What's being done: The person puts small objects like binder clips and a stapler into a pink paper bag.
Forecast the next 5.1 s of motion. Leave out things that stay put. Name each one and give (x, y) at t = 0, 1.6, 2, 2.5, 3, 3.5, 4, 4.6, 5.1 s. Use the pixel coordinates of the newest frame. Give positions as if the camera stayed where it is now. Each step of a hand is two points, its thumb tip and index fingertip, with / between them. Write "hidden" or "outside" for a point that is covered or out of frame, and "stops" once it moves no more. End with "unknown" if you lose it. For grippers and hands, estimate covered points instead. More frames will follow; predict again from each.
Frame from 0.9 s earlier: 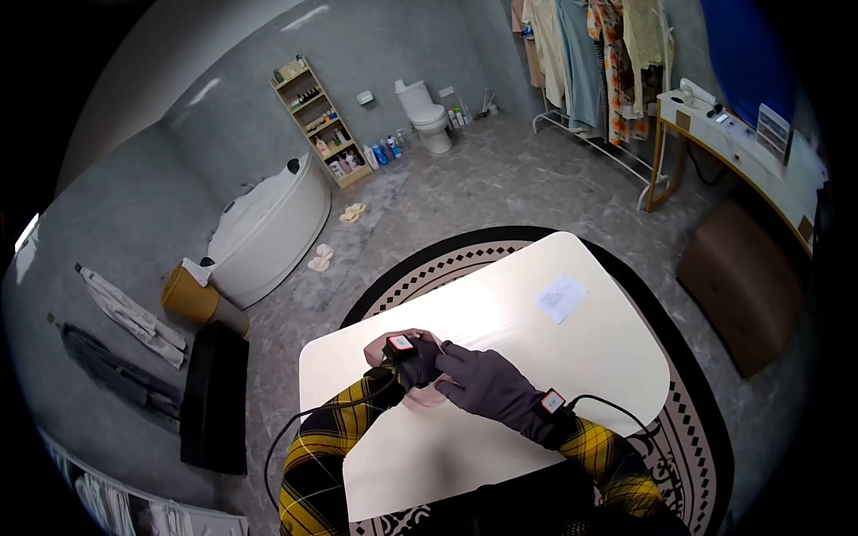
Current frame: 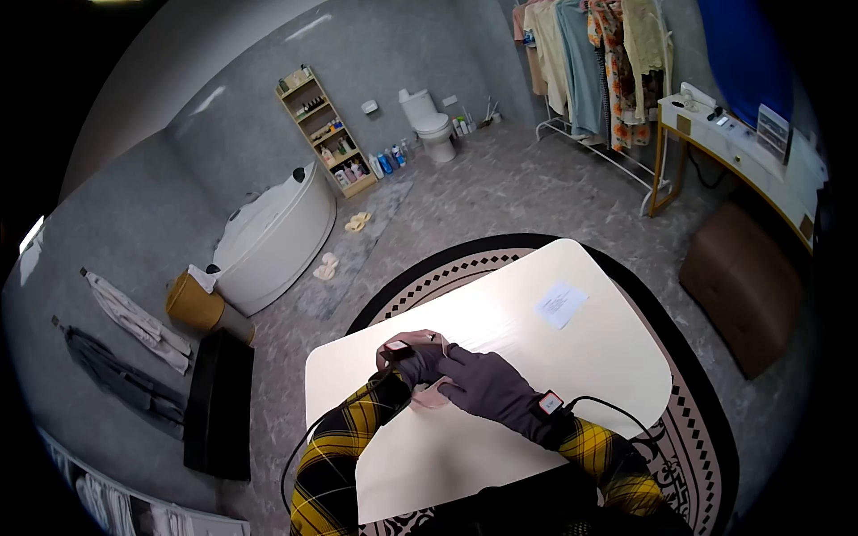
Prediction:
black stapler: hidden hidden hidden hidden hidden (428, 361) (395, 353) (385, 383) (448, 423)
left hand: (424, 342)/(431, 342) (422, 337)/(434, 345) (418, 339)/(433, 346) (439, 356)/(442, 352) (433, 355)/(438, 350) (429, 339)/(416, 342) (382, 336)/(379, 342) (353, 357)/(365, 375) (408, 421)/(408, 419)
right hand: (446, 383)/(450, 368) (448, 386)/(440, 358) (449, 388)/(441, 362) (447, 387)/(441, 355) (447, 385)/(438, 354) (444, 378)/(443, 363) (440, 370)/(443, 355) (396, 420)/(380, 357) (446, 436)/(458, 426)

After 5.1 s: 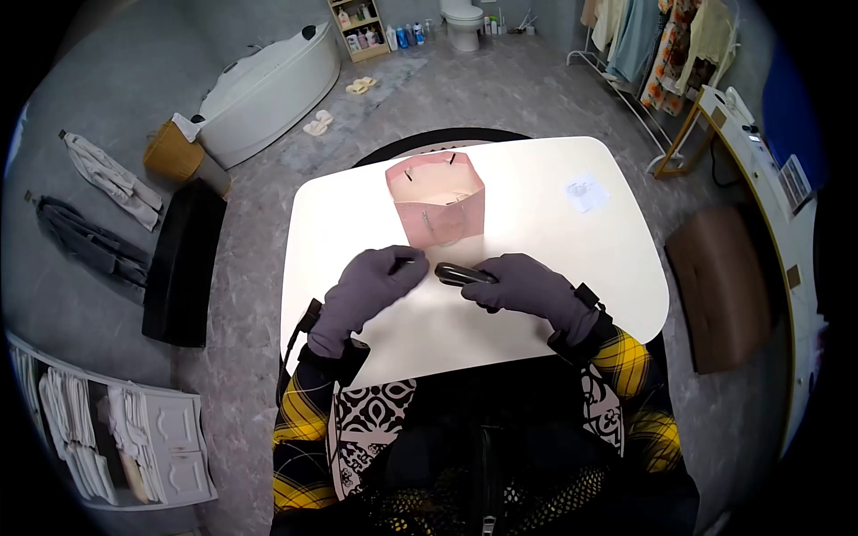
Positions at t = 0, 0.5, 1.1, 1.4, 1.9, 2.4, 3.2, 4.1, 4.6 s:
black stapler: (465, 276) (460, 292) (458, 288) (458, 288) (458, 288) (458, 288) hidden (435, 184) (436, 193)
left hand: (426, 261)/(417, 264) (454, 299)/(445, 286) (417, 285)/(416, 273) (360, 271)/(370, 269) (328, 272)/(346, 264) (328, 266)/(347, 262) (460, 296)/(454, 289) (424, 198)/(429, 165) (437, 203)/(430, 192)
right hand: (466, 288)/(473, 283) (465, 298)/(475, 286) (516, 269)/(511, 249) (558, 240)/(550, 236) (580, 224)/(564, 220) (573, 228)/(560, 226) (463, 297)/(466, 281) (444, 190)/(441, 165) (434, 199)/(436, 183)

